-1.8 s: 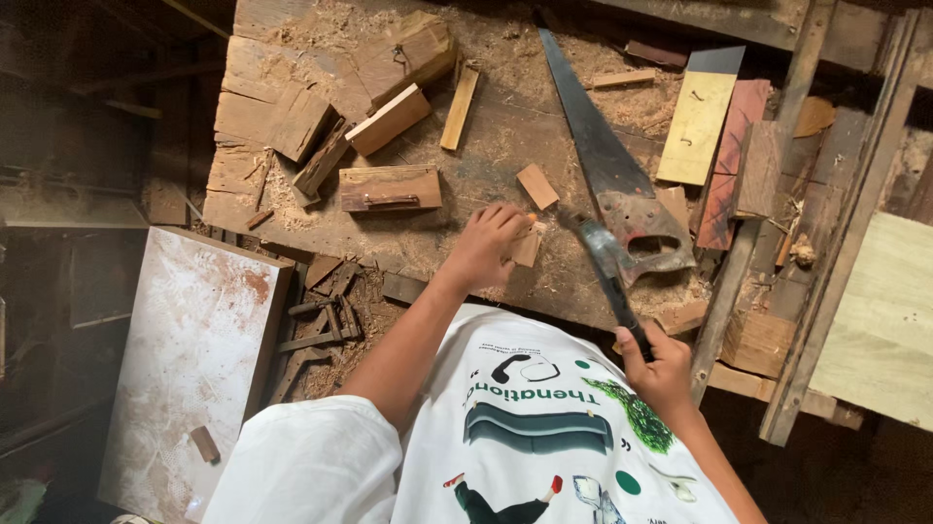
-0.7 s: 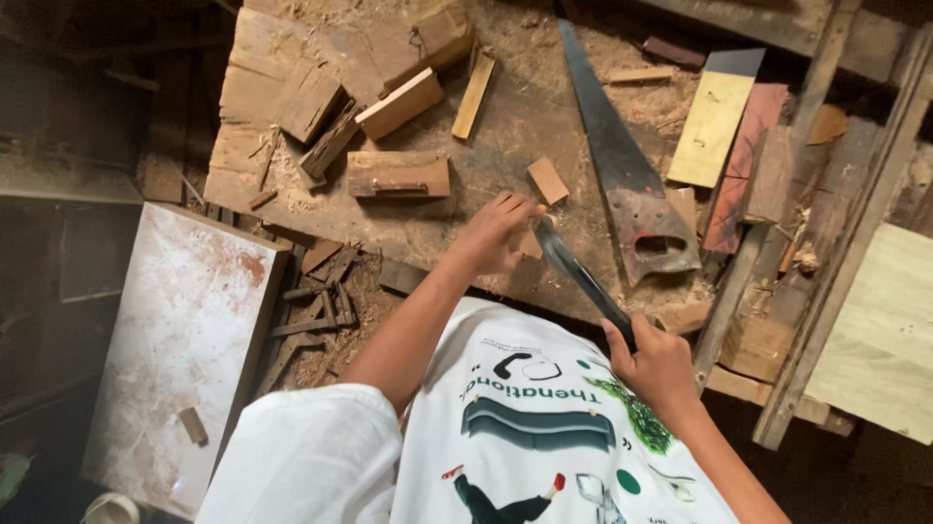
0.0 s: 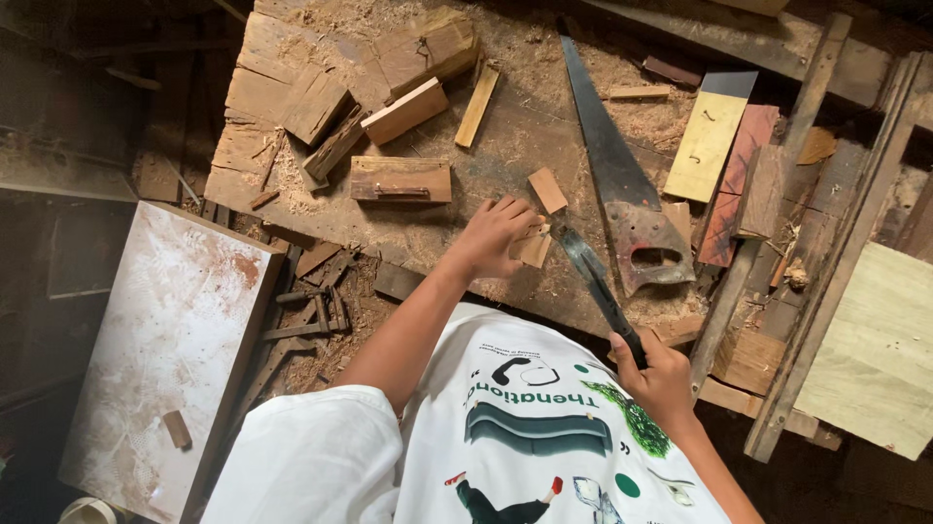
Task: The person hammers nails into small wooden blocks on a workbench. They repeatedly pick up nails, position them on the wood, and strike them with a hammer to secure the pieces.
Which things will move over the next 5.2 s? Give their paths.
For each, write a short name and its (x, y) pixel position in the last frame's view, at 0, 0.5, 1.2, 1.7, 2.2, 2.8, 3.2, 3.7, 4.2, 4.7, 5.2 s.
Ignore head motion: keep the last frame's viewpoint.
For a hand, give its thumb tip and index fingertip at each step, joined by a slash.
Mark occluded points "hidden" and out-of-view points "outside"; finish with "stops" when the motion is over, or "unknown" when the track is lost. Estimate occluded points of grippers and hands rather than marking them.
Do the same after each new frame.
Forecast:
claw hammer with black handle: (601, 290) (568, 289) (559, 309) (557, 324) (571, 312) (581, 322) (581, 322) (584, 326) (569, 323) (598, 304) (585, 277)
thin square wooden piece: (531, 245) (540, 239) (538, 247) (532, 256) (523, 259) (525, 264) (529, 260) (531, 259) (530, 263) (525, 225) (496, 166)
left hand: (517, 263)/(537, 224) (506, 267)/(530, 229) (519, 253)/(534, 231) (510, 250)/(533, 230) (507, 279)/(531, 236) (505, 277)/(540, 241) (511, 273)/(536, 232) (511, 272)/(537, 234) (506, 276)/(533, 234) (532, 256)/(524, 212) (502, 168)/(509, 161)
right hand: (614, 338)/(622, 344) (591, 331)/(617, 344) (583, 348)/(610, 349) (582, 365)/(611, 376) (589, 357)/(611, 373) (567, 373)/(555, 390) (561, 378)/(555, 394) (563, 370)/(566, 378) (558, 366)/(560, 369) (581, 343)/(580, 363) (573, 314)/(582, 324)

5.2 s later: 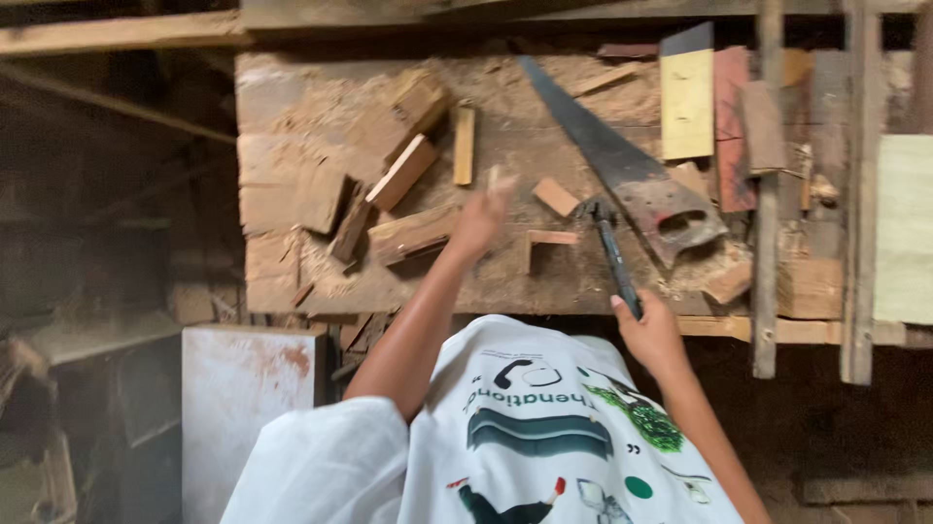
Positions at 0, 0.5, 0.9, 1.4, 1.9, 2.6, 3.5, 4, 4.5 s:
claw hammer with black handle: (615, 262) (625, 258) (636, 263) (618, 244) (627, 272) (638, 271) (629, 272) (629, 273) (643, 275)
thin square wooden piece: (501, 186) (504, 188) (493, 207) (493, 207) (493, 207) (493, 207) (493, 207) (493, 207) (509, 203)
left hand: (508, 186)/(511, 178) (494, 179)/(489, 175) (414, 220)/(406, 207) (423, 257)/(418, 264) (425, 212)/(414, 193) (422, 212)/(412, 201) (426, 214)/(423, 202) (462, 204)/(459, 203) (513, 204)/(494, 205)
right hand: (616, 300)/(628, 307) (621, 300)/(630, 313) (631, 306)/(624, 300) (618, 308)/(617, 298) (624, 332)/(619, 318) (628, 329)/(628, 328) (623, 331)/(621, 316) (622, 329)/(619, 310) (626, 331)/(625, 315)

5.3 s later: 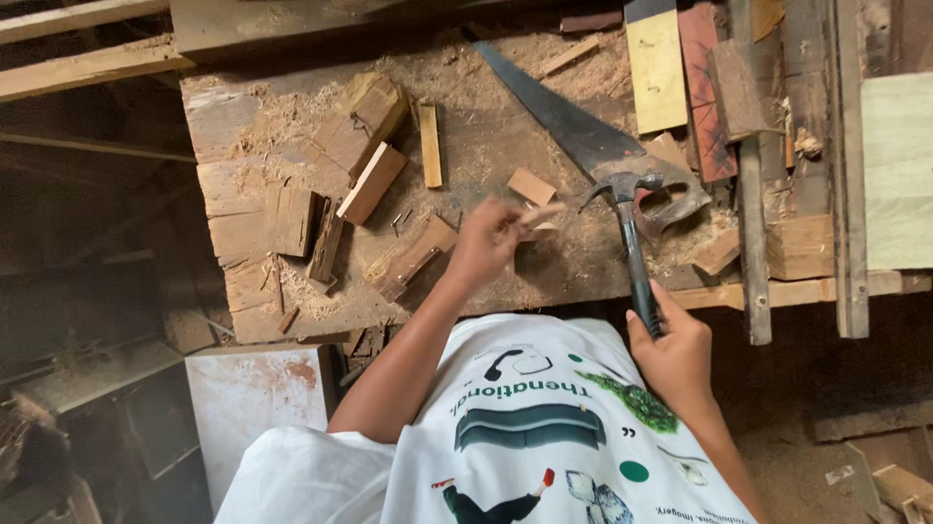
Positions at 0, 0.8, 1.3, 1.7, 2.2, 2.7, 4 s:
claw hammer with black handle: (633, 250) (613, 271) (603, 287) (651, 258) (601, 212) (562, 179) (571, 101)
thin square wooden piece: (539, 218) (487, 143) (494, 154) (530, 182) (532, 185) (532, 192) (536, 184)
left hand: (522, 227)/(527, 224) (462, 216)/(447, 204) (477, 183)/(489, 124) (542, 176)/(540, 187) (530, 204)/(505, 169) (540, 210)/(516, 166) (541, 209)/(521, 165)
right hand: (630, 314)/(651, 283) (615, 324)/(616, 297) (609, 335)/(612, 304) (640, 325)/(662, 283) (603, 276)/(616, 226) (581, 257)/(583, 204) (595, 74)/(607, 66)

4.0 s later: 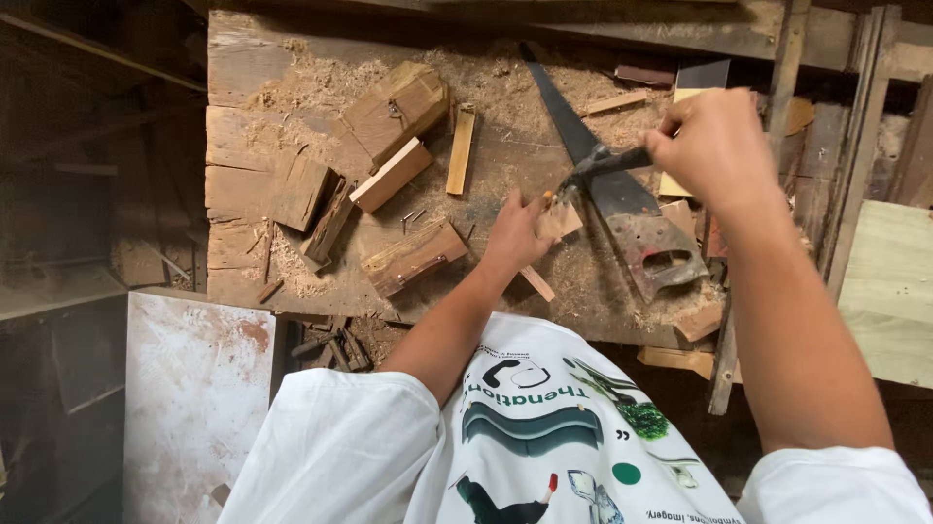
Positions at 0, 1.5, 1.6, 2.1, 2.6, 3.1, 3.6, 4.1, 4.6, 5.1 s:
claw hammer with black handle: (620, 160) (647, 140) (650, 144) (658, 146) (646, 160) (564, 245) (590, 202) (589, 199) (602, 248) (606, 270)
thin square wooden piece: (555, 220) (564, 216) (566, 218) (567, 216) (540, 208) (456, 232) (448, 229) (455, 243) (499, 225) (521, 205)
left hand: (554, 244)/(544, 196) (551, 241)/(553, 195) (551, 242)/(554, 196) (558, 243)/(550, 210) (542, 230)/(527, 215) (455, 245)/(469, 221) (441, 239)/(463, 236) (441, 263)/(442, 206) (491, 208)/(495, 228) (504, 193)/(512, 213)
right hand: (652, 143)/(662, 136) (701, 89)/(724, 88) (709, 95)/(730, 95) (728, 104)/(742, 112) (714, 141)/(721, 160) (584, 284)/(587, 306) (595, 234)/(623, 260) (593, 263)/(609, 270) (603, 317)/(601, 336) (609, 350)/(617, 350)

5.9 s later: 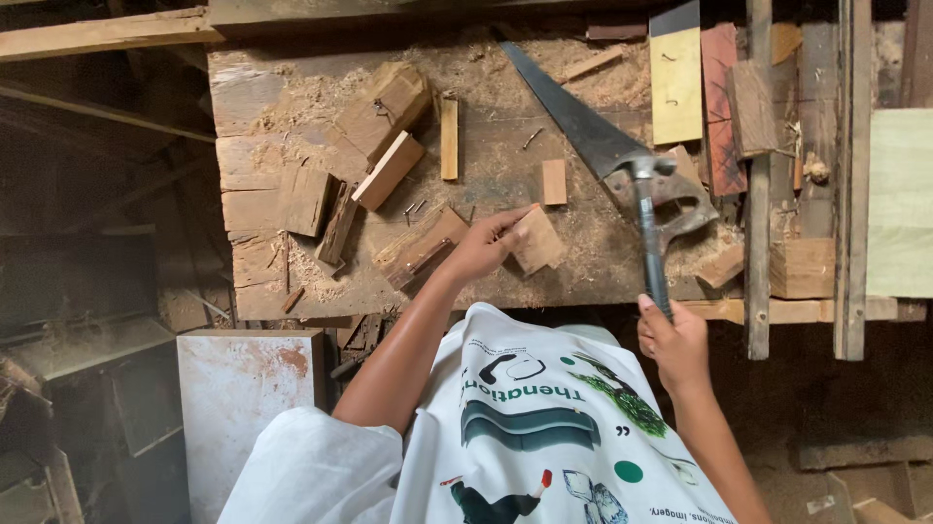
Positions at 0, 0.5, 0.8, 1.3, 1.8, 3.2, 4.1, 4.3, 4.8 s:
claw hammer with black handle: (649, 233) (608, 242) (602, 241) (601, 238) (598, 239) (595, 208) (636, 241) (633, 244) (610, 255)
thin square wooden piece: (534, 239) (547, 249) (551, 251) (543, 256) (542, 262) (532, 242) stops
small straight nail: (471, 213) (471, 213) (471, 213) (471, 213) (471, 213) (471, 213) hidden hidden (508, 242)
left hand: (525, 232)/(533, 208) (534, 245)/(520, 221) (558, 282)/(548, 223) (554, 284)/(531, 238) (555, 283)/(528, 234) (560, 257)/(523, 201) (486, 208)/(477, 201) (516, 227)/(519, 220) (518, 260)/(518, 255)
right hand: (643, 300)/(649, 320) (609, 297)/(622, 316) (593, 296)/(606, 307) (590, 295)/(605, 309) (586, 297)/(598, 304) (578, 267)/(593, 283) (609, 294)/(615, 312) (608, 301)/(615, 320) (592, 311)/(602, 330)

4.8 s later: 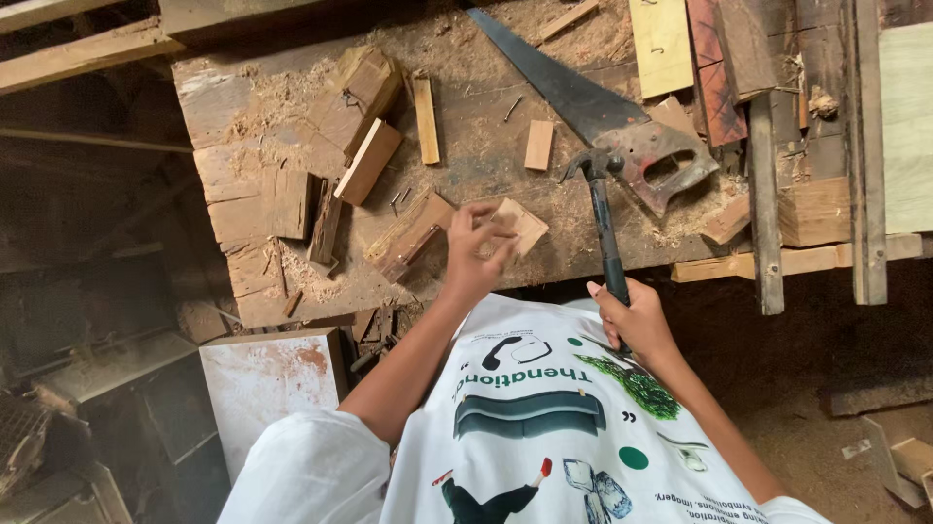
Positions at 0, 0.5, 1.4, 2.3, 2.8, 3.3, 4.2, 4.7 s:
claw hammer with black handle: (605, 230) (593, 239) (596, 236) (623, 261) (620, 267) (592, 283) (569, 289) (567, 296)
small straight nail: (499, 229) (524, 244) (540, 237) (537, 235) (530, 233) (525, 241) (523, 232) (520, 235)
left hand: (511, 246)/(510, 240) (535, 255)/(529, 248) (545, 243)/(541, 239) (540, 244)/(541, 237) (533, 239)/(530, 233) (529, 245)/(525, 239) (526, 236)/(524, 238) (524, 234)/(525, 237)
right hand: (592, 290)/(604, 308) (585, 296)/(597, 310) (588, 292)/(603, 308) (622, 330)/(629, 327) (617, 344)/(614, 332) (605, 351)/(605, 338) (582, 356)/(583, 327) (577, 360)/(579, 335)

